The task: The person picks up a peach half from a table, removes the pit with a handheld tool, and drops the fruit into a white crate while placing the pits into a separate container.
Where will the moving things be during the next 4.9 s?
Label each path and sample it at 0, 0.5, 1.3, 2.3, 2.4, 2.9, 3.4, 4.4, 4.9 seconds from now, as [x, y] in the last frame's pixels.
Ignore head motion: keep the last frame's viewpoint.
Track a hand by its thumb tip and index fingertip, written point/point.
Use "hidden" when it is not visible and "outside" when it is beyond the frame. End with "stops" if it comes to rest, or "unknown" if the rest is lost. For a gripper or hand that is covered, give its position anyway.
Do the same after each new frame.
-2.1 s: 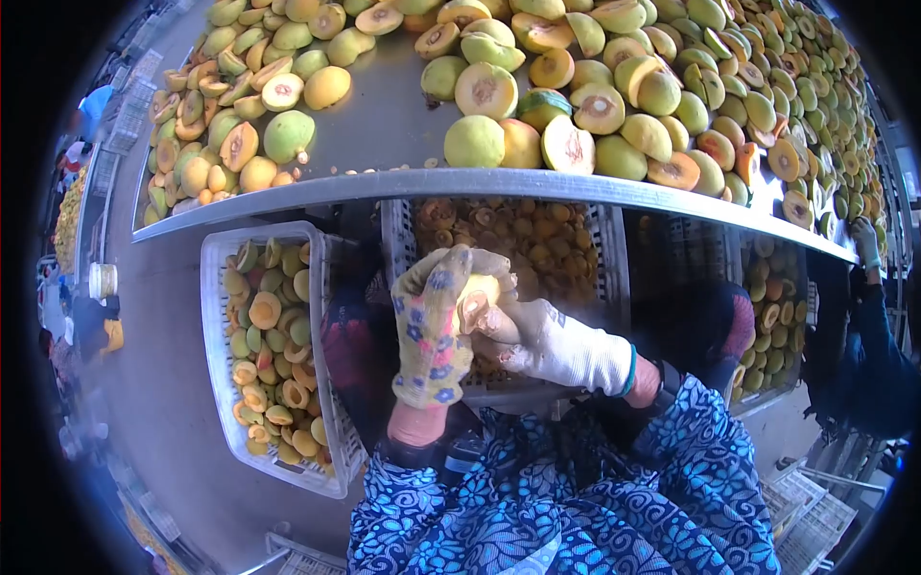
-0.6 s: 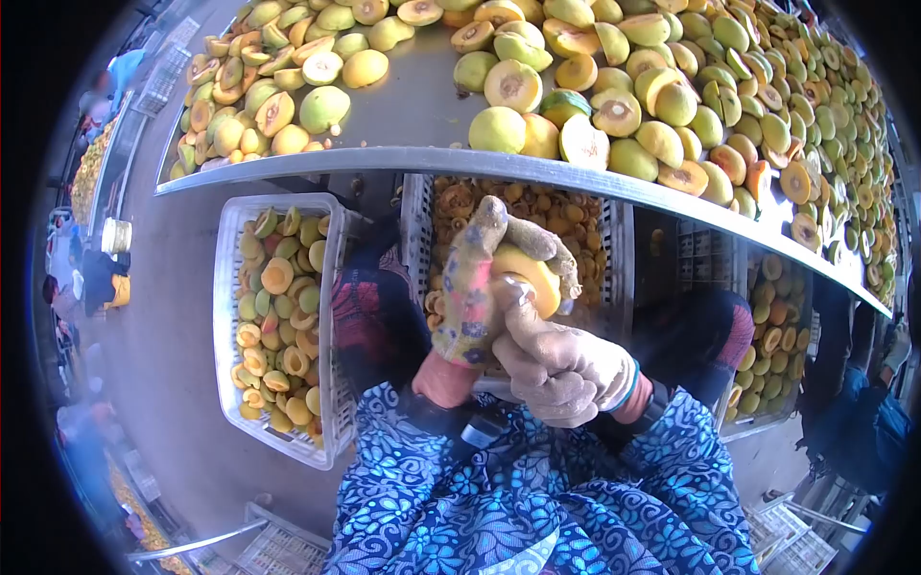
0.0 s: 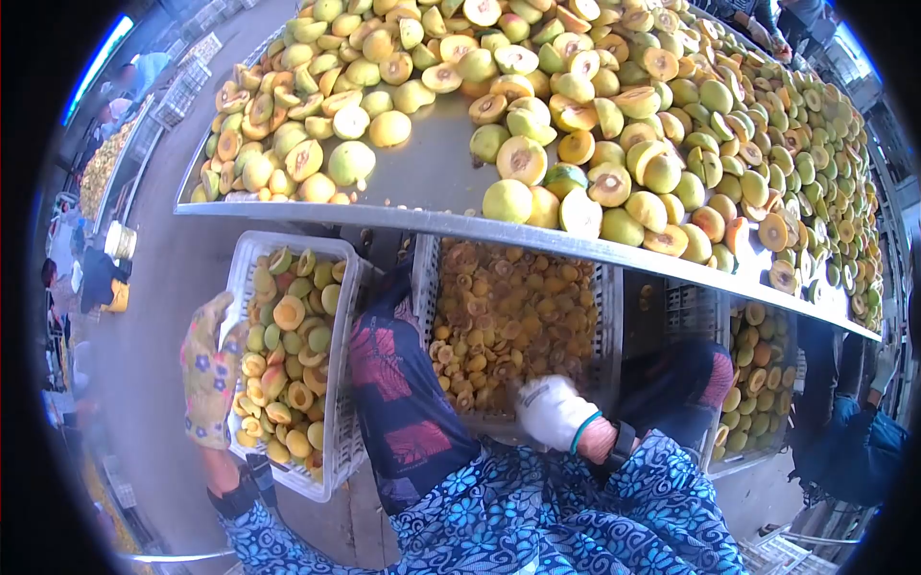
metal loop pitting tool with wooden handle: [521, 391] [503, 369] [548, 325] [543, 337] [548, 352] [540, 367] [572, 314] [498, 362] [521, 349]
yellow peach half with reddish center: [521, 161] [535, 164] [419, 267] [540, 304] [547, 308] [505, 291] [471, 277] hidden hidden
pale green peach half: [507, 201] [507, 201] [507, 201] [507, 201] [507, 201] [507, 201] [507, 201] [502, 201] [452, 249]
left hand: [246, 323]/[235, 297] [525, 170]/[537, 124] [356, 244]/[410, 201] [523, 292]/[546, 276] [540, 288]/[558, 278] [565, 306]/[568, 314] [439, 236]/[469, 235] [489, 216]/[483, 180] [390, 195]/[469, 194]
right hand: [531, 418]/[527, 398] [513, 395]/[522, 372] [537, 379]/[532, 371] [531, 378]/[520, 381] [534, 387]/[529, 400] [542, 381]/[552, 412] [575, 355]/[577, 378] [508, 387]/[521, 369] [515, 388]/[527, 368]

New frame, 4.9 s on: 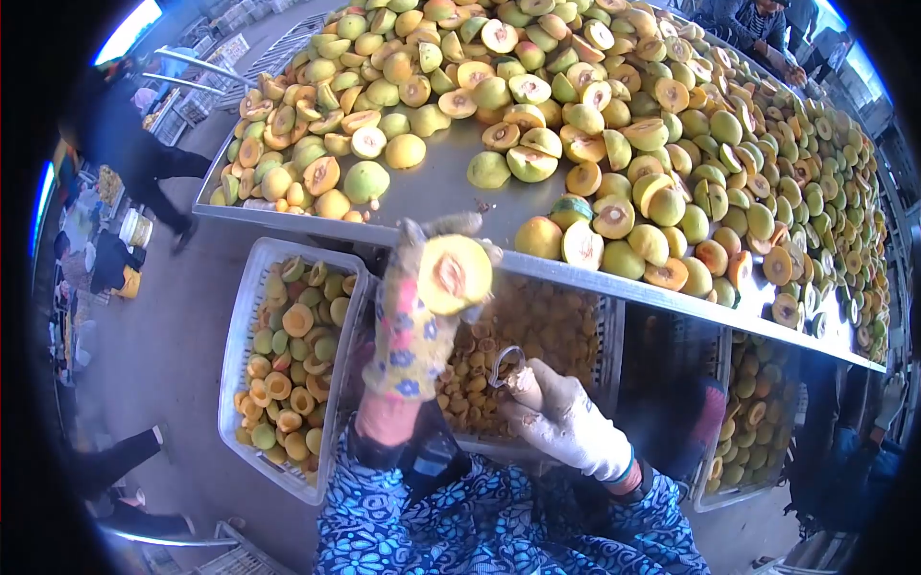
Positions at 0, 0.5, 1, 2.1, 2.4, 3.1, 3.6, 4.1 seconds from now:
metal loop pitting tool with wooden handle: [514, 374] [506, 379] [502, 386] [443, 429] [513, 386] [495, 399] [516, 363] [508, 375]
pale green peach half: [453, 275] [498, 351] [489, 366] [493, 381] [282, 384] hidden hidden hidden
green peach half: [488, 170] [488, 170] [488, 170] [488, 170] [488, 170] [495, 170] [475, 296] [495, 342]
left hand: [396, 222]/[471, 223] [466, 317]/[511, 317] [482, 360]/[511, 332] [459, 329]/[497, 338] [272, 376]/[274, 362] [494, 179]/[492, 145] [433, 246]/[485, 247] [454, 306]/[505, 310]
right hand: [505, 410]/[519, 392] [499, 409]/[503, 385] [497, 420]/[489, 405] [478, 455]/[474, 467] [515, 416]/[527, 402] [495, 427]/[507, 407] [505, 404]/[515, 384] [495, 409]/[502, 385]

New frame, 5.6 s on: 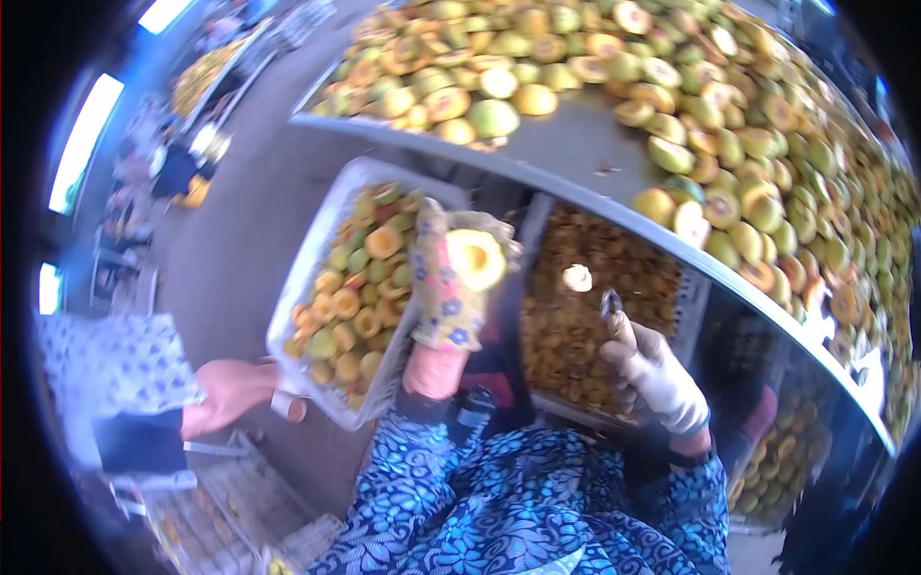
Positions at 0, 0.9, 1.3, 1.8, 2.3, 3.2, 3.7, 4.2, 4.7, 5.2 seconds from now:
metal loop pitting tool with wooden handle: [616, 318] [619, 321] [686, 281] [617, 332] [624, 337] [668, 324] [649, 319] [632, 333] [619, 321] [606, 338]
yellow-green peach half: [669, 155] [671, 163] [635, 311] [591, 300] [608, 312] [642, 291] [649, 285] [642, 298] [636, 310] [381, 301]
left hand: [427, 207]/[481, 224] [674, 179]/[678, 150] [653, 317]/[650, 266] [566, 246]/[607, 253] [601, 276]/[634, 276] [686, 283]/[676, 261] [669, 261]/[674, 260] [671, 295]/[663, 294] [649, 273]/[656, 292] [367, 271]/[385, 267]
right hand: [619, 352]/[625, 350] [609, 344]/[621, 332] [668, 309]/[656, 315] [615, 357]/[613, 342] [606, 360]/[598, 344] [655, 363]/[634, 355] [644, 339]/[625, 365] [636, 328]/[628, 370] [624, 328]/[622, 375] [602, 363]/[614, 351]

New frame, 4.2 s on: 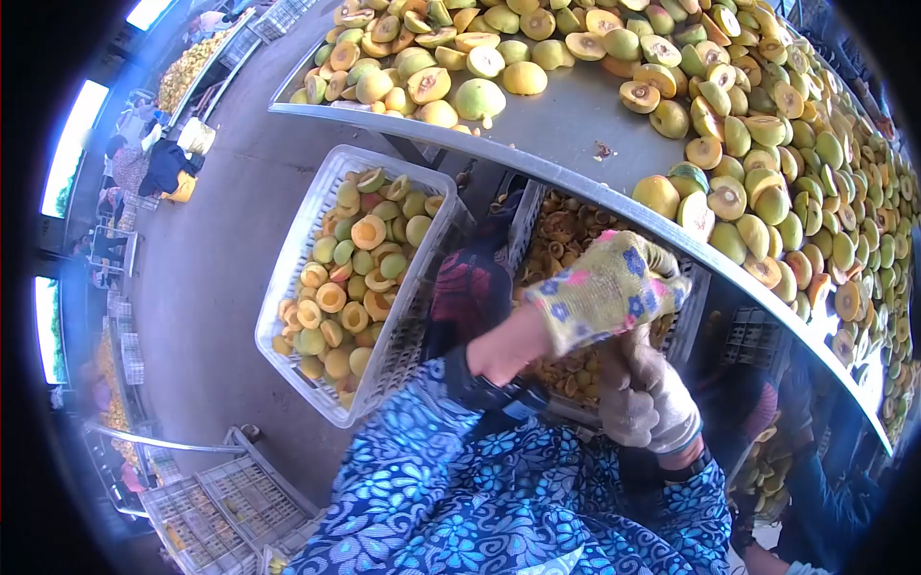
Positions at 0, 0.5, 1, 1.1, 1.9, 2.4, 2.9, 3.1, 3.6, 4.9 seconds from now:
metal loop pitting tool with wooden handle: [633, 339] [620, 326] [603, 337] [601, 341] [570, 341] [583, 351] [708, 295] [708, 298] [636, 343] [664, 368]
yellow-green peach half: [659, 299] [644, 310] [355, 305] [328, 341] hidden hidden hidden hidden hidden hidden
orange-yellow peach half: [655, 197] [655, 197] [655, 197] [655, 197] [638, 183] [648, 189] [671, 262] [667, 321] [619, 306] [678, 342]
left hand: [677, 297]/[667, 295] [656, 276]/[660, 295] [341, 273]/[362, 267] [328, 314]/[325, 299] [649, 178]/[648, 155] [652, 194]/[665, 162] [699, 249]/[696, 228] [685, 280]/[698, 277] [609, 264]/[631, 264] [697, 356]/[700, 336]
right hand: [638, 334]/[628, 379] [625, 335]/[621, 387] [599, 363]/[612, 351] [599, 366]/[613, 354] [571, 379]/[579, 361] [589, 373]/[590, 365] [682, 332]/[671, 311] [694, 321]/[661, 321] [628, 377]/[634, 357] [655, 404]/[637, 418]

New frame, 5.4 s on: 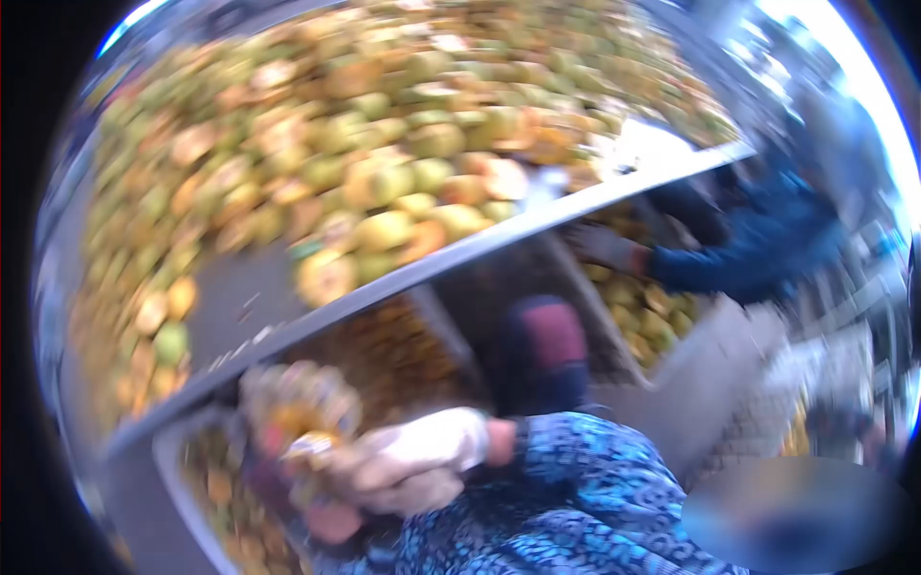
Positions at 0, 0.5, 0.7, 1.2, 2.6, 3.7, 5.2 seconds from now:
metal loop pitting tool with wooden handle: [328, 454] [364, 436] [373, 441] [395, 452] [333, 426] [327, 419] [315, 385]
orange-yellow peach half: [299, 428] outside hidden hidden hidden hidden hidden
large peach half with pale cut face: [325, 277] [325, 277] [325, 277] [325, 277] [302, 414] [305, 394] hidden
left hand: [248, 426]/[269, 387] outside outside [123, 452]/[122, 420] [279, 416]/[289, 385] [266, 373]/[301, 369] [280, 430]/[271, 425]
right hand: [371, 481]/[380, 492] [384, 450]/[379, 432] [424, 453]/[410, 434] [411, 471]/[408, 449] [340, 457]/[333, 436] [331, 450]/[338, 456] [322, 432]/[318, 406]

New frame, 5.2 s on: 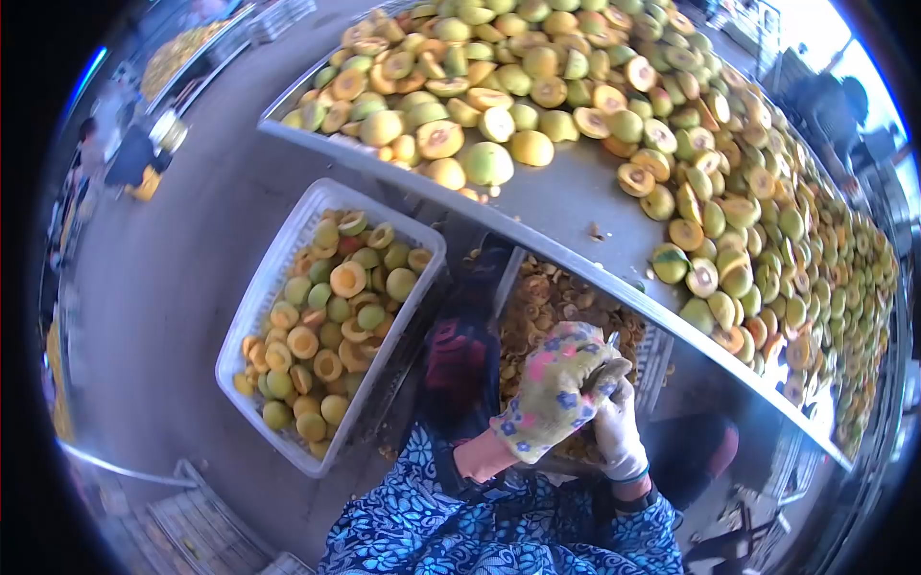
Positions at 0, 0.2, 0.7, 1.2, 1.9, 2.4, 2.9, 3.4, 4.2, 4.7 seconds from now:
metal loop pitting tool with wooden handle: [613, 349] [585, 389] [558, 386] [619, 364] [694, 382] [656, 375] [627, 366] [591, 397] [593, 406] [582, 428]
light green peach half: [486, 164] [486, 164] [494, 158] [679, 293] [735, 302] [616, 389] [593, 373] [616, 383] [616, 384] hidden
left hand: [611, 367]/[610, 358] [444, 361]/[430, 349] [515, 176]/[510, 149] [599, 223]/[593, 183] [726, 310]/[721, 278] [603, 366]/[618, 338] [554, 332]/[584, 324] [583, 349]/[606, 345] [616, 347]/[614, 361] [615, 398]/[613, 383]
right hand: [582, 382]/[585, 358] [580, 412]/[592, 380] [559, 411]/[571, 393] [599, 389]/[598, 378] [668, 387]/[669, 377] [626, 396]/[625, 369] [616, 398]/[622, 381] [583, 425]/[577, 408] [585, 437]/[576, 445] [578, 443]/[575, 461]

